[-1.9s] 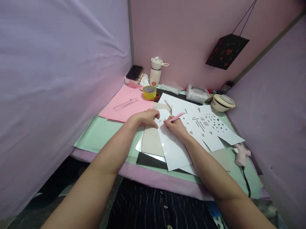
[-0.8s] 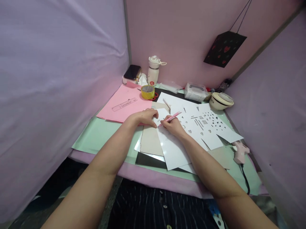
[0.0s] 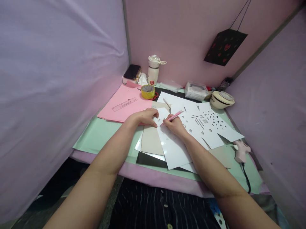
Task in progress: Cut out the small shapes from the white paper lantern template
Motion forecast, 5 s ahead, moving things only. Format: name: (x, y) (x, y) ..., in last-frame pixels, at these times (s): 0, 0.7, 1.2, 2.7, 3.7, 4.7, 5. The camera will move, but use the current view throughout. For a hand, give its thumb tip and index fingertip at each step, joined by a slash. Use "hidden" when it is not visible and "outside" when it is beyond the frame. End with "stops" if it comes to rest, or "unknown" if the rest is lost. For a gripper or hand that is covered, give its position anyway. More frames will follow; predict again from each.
pink craft knife: (172, 118) (173, 117) (169, 112) (167, 114) (167, 114) (170, 115) (169, 116)

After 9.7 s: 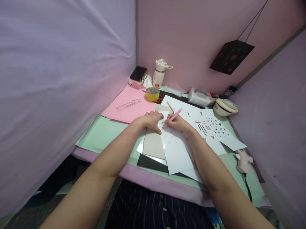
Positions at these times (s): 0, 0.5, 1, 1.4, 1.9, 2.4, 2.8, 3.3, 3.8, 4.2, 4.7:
pink craft knife: (173, 118) (173, 118) (173, 118) (172, 119) (172, 119) (173, 118) (173, 118) (174, 117) (179, 119) (177, 122) (175, 124)

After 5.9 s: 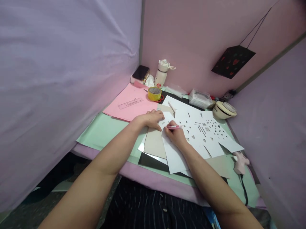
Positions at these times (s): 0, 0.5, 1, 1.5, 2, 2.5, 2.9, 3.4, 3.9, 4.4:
pink craft knife: (174, 127) (173, 129) (172, 129) (172, 131) (180, 127) (181, 125) (182, 127) (179, 129) (186, 127) (185, 125)
left hand: (162, 131)/(164, 121) (161, 130)/(164, 121) (161, 130)/(163, 121) (160, 130)/(163, 121) (162, 128)/(164, 118) (164, 116)/(161, 109) (164, 126)/(161, 123) (164, 125)/(161, 124) (166, 126)/(169, 125) (171, 129)/(171, 129)
right hand: (165, 128)/(168, 130) (165, 129)/(169, 131) (165, 129)/(168, 132) (164, 130)/(168, 132) (169, 126)/(171, 129) (171, 123)/(171, 124) (173, 125)/(172, 127) (170, 127)/(170, 131) (176, 124)/(175, 128) (177, 122)/(177, 125)

